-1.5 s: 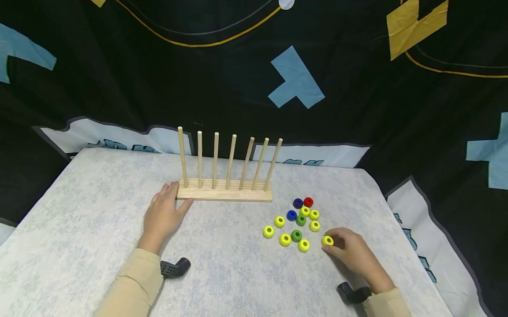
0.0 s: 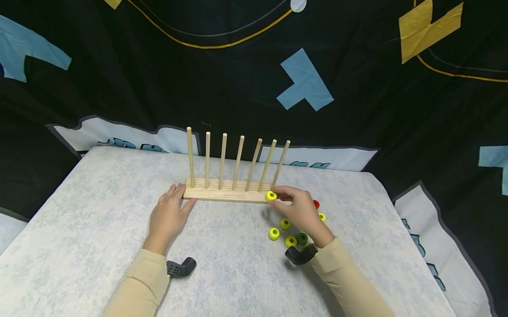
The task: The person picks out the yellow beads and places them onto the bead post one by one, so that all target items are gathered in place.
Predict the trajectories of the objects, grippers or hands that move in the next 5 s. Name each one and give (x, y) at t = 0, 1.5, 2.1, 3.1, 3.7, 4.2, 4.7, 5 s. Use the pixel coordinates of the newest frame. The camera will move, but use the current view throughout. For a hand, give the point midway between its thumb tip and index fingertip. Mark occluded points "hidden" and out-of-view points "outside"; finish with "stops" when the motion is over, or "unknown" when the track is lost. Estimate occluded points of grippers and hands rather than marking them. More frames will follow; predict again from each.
yellow bead: (271, 196) (202, 125) (188, 125) (193, 186) stops
right hand: (263, 196) (198, 125) (185, 126) (223, 119) (261, 143) (290, 176) (315, 204) (318, 217)

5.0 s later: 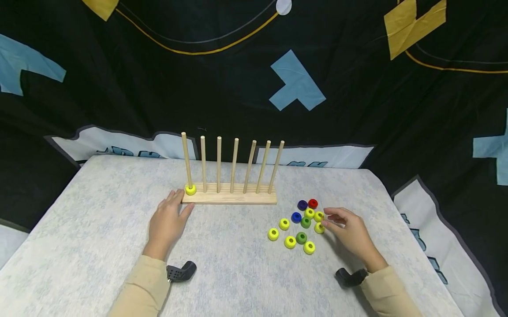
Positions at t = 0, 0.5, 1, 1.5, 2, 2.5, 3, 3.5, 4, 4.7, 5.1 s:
yellow bead: (319, 228) (319, 228) (320, 229) (319, 224) (302, 209) (264, 197) (246, 168) (235, 139) (217, 126) (186, 128) (185, 131)
right hand: (316, 215) (314, 223) (310, 226) (310, 223) (293, 208) (257, 196) (239, 168) (229, 140) (211, 127) (178, 128) (177, 131)

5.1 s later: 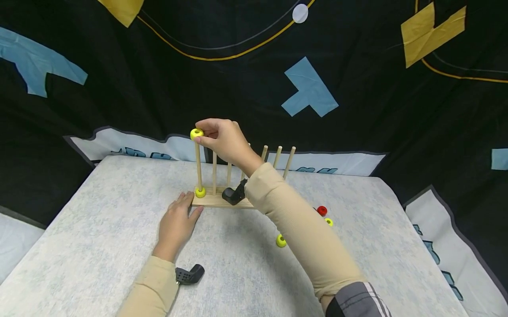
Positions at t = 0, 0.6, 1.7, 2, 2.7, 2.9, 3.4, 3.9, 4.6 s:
yellow bead: (197, 134) (201, 187) stops
yellow bead: (329, 222) (329, 222) (329, 222) (329, 222) (329, 222) (329, 222) (329, 223) (330, 221) (300, 212)
right hand: (191, 134) (199, 134) (253, 177) (285, 177) (318, 204) (320, 214) (319, 220) (320, 219) (291, 211)

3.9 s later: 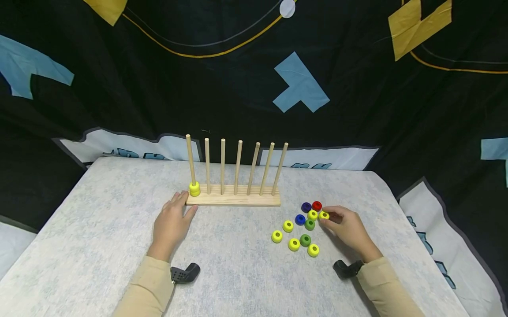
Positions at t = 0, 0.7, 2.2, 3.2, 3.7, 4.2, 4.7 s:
yellow bead: (324, 216) (294, 208) (234, 139) (197, 131) (189, 132) (194, 181) (194, 181)
right hand: (314, 214) (285, 207) (228, 139) (189, 131) (183, 134) (185, 132) (212, 129)

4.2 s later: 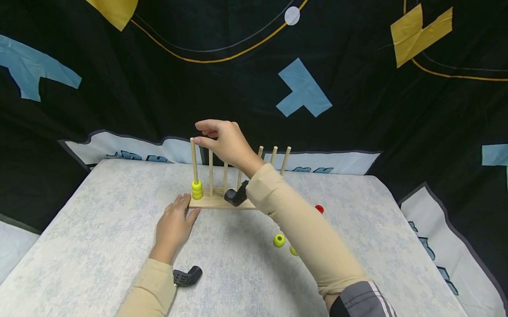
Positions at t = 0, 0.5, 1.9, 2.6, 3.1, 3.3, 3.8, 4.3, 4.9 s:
yellow bead: (315, 218) (315, 218) (315, 218) (315, 218) (315, 218) (315, 218) (316, 213) (293, 204) (275, 203)
right hand: (190, 135) (216, 132) (293, 193) (307, 212) (307, 216) (307, 217) (308, 212) (286, 203) (269, 202)

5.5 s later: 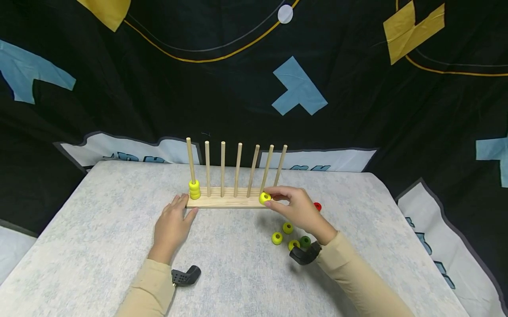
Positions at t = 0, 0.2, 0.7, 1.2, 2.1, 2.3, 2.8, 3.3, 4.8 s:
yellow bead: (264, 198) (258, 193) (239, 176) (231, 143) (189, 136) (188, 137) (193, 179) stops
right hand: (258, 198) (251, 193) (233, 176) (225, 143) (184, 137) (183, 137) (184, 136) (205, 142) (264, 221)

